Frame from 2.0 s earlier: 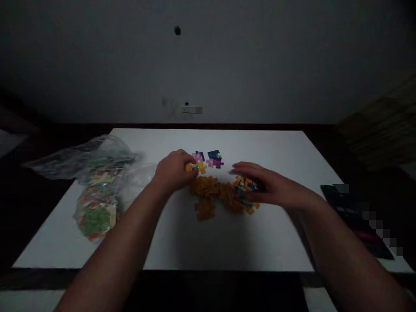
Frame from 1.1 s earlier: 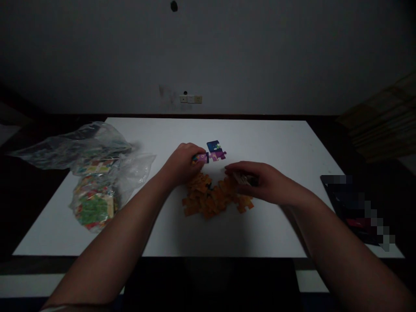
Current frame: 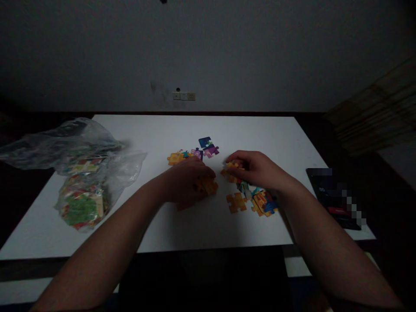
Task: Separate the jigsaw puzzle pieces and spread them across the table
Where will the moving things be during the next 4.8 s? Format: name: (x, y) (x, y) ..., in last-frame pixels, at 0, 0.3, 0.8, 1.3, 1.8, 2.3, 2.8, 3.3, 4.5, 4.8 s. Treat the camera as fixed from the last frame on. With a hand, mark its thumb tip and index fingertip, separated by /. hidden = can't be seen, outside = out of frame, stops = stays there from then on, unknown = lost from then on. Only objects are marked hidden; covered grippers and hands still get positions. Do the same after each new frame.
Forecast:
dark blue corner puzzle piece: (205, 142) (205, 142) (205, 142) (205, 142) (205, 142) (205, 142) (206, 142) (205, 141) (212, 154) (212, 154)
left hand: (202, 193)/(213, 183) (205, 171)/(209, 159) (195, 169)/(206, 157) (204, 177)/(211, 164) (211, 170)/(213, 166) (197, 186)/(195, 150) (217, 186)/(211, 154) (215, 171)/(212, 145) (202, 200)/(199, 167) (186, 218)/(192, 195)
right hand: (227, 170)/(226, 168) (230, 164)/(225, 162) (202, 196)/(201, 187) (234, 176)/(226, 162) (230, 173)/(232, 166) (257, 169)/(253, 159) (250, 184)/(246, 176) (245, 196)/(240, 186) (220, 201)/(225, 197) (204, 212)/(201, 204)

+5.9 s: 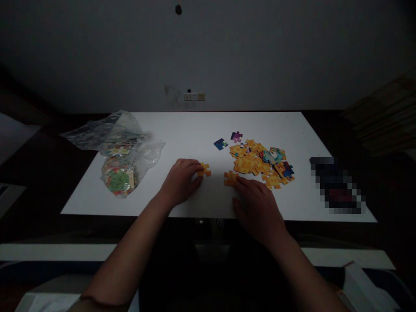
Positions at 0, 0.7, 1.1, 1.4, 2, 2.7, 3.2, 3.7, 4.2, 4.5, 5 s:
yellow corner puzzle piece: (205, 170) (204, 170) (202, 172) (205, 175) (203, 184) (200, 166) stops
yellow edge puzzle piece: (231, 179) (229, 177) (236, 182) (236, 182) (225, 175) (284, 199) (283, 176) (283, 177) (281, 176) (275, 176) hidden
left hand: (198, 177)/(204, 170) (201, 178)/(199, 164) (204, 180)/(196, 170) (202, 181)/(202, 169) (198, 190)/(202, 176) (293, 187)/(296, 171) (268, 164)/(270, 158) (229, 171)/(231, 155) (223, 167)/(229, 166) (225, 171)/(233, 149) (226, 172)/(232, 147)
right hand: (236, 200)/(230, 185) (236, 199)/(232, 184) (243, 198)/(244, 180) (243, 195)/(245, 180) (234, 186)/(228, 175) (287, 213)/(281, 210) (297, 179)/(293, 164) (292, 185)/(289, 171) (284, 185)/(283, 172) (281, 184)/(275, 179) (253, 165)/(250, 152)

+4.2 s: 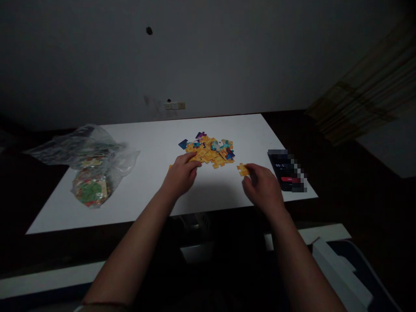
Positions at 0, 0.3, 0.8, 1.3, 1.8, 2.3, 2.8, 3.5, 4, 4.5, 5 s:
yellow corner puzzle piece: hidden hidden hidden (198, 170) (177, 174) (179, 175) (255, 154) (246, 170) hidden hidden hidden
yellow edge puzzle piece: hidden hidden hidden hidden hidden (231, 177) (219, 179) (207, 180) (204, 171) (201, 168) (201, 168)
left hand: (195, 168)/(201, 166) (197, 171)/(199, 151) (197, 172)/(197, 149) (200, 176)/(202, 154) (180, 180)/(176, 146) (194, 179)/(174, 154) (249, 189)/(254, 177) (203, 183)/(209, 166) (199, 173)/(205, 171) (198, 155)/(202, 152) (180, 146)/(187, 140)
right hand: (247, 178)/(245, 167) (243, 177)/(239, 173) (221, 163)/(218, 152) (214, 165)/(218, 156) (215, 165)/(211, 161) (186, 173)/(185, 170) (265, 153)/(260, 151) (250, 177)/(245, 167) (238, 169)/(234, 162) (227, 152)/(222, 153) (204, 160)/(197, 144)

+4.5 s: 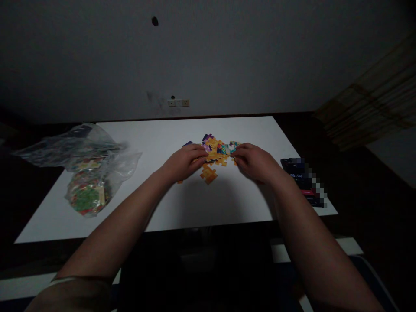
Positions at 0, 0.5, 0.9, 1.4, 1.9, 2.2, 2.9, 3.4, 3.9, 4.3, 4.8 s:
teal puzzle piece: hidden hidden hidden hidden hidden hidden (183, 143) (176, 140) (179, 138) (181, 142) (191, 131)
left hand: (205, 160)/(209, 157) (186, 149)/(193, 143) (188, 157)/(192, 151) (198, 149)/(203, 148) (178, 138)/(183, 133) (183, 148)/(188, 146) (180, 147)/(183, 142) (174, 144)/(173, 132) (179, 144)/(182, 139) (177, 146)/(175, 133) (177, 147)/(175, 133)
right hand: (237, 158)/(231, 158) (210, 165)/(204, 147) (218, 159)/(213, 161) (230, 141)/(222, 139) (213, 157)/(207, 151) (210, 162)/(201, 160) (220, 146)/(216, 145) (219, 140)/(215, 139) (228, 132)/(220, 127) (198, 137)/(194, 132) (193, 131)/(189, 126)

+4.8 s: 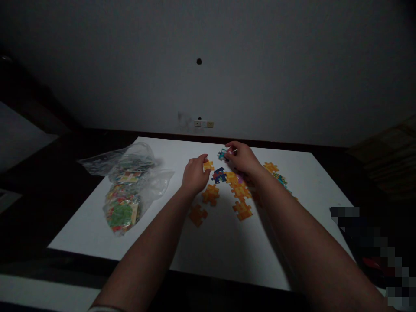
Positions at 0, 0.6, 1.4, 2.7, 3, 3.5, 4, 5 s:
purple and pink puzzle piece: (244, 167) (244, 167) (244, 167) (244, 167) (244, 167) (244, 167) (244, 167) (245, 180)
navy patterned puzzle piece: (219, 176) (219, 178) hidden hidden hidden hidden (204, 169) (204, 169)
left hand: (208, 169)/(208, 155) (218, 183)/(225, 171) (225, 186)/(230, 175) (217, 177)/(217, 166) (223, 181)/(225, 170) (224, 185)/(223, 170) (235, 187)/(240, 177) (248, 190)/(247, 180)
right hand: (226, 156)/(222, 150) (232, 184)/(225, 177) (285, 168)/(285, 172) (236, 182)/(229, 178) (252, 179)/(252, 171) (248, 181)/(248, 171) (290, 160)/(285, 154) (263, 194)/(253, 180)

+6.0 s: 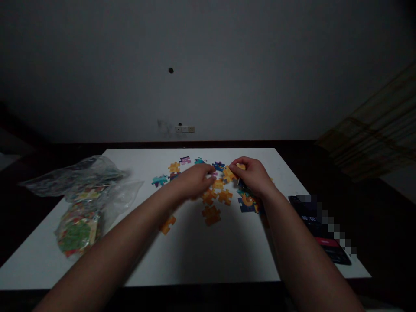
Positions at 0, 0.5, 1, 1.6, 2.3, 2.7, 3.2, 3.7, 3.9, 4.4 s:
navy and red puzzle piece: hidden hidden hidden (269, 158) (274, 169) stops
left hand: (214, 179)/(216, 172) (222, 216)/(224, 192) (218, 213)/(220, 191) (218, 214)/(219, 191) (219, 214)/(221, 191) (217, 213)/(219, 190) (224, 227)/(235, 210) (219, 235)/(220, 237) (211, 233)/(207, 236) (229, 230)/(232, 215)
right hand: (230, 166)/(231, 167) (228, 176)/(229, 177) unknown

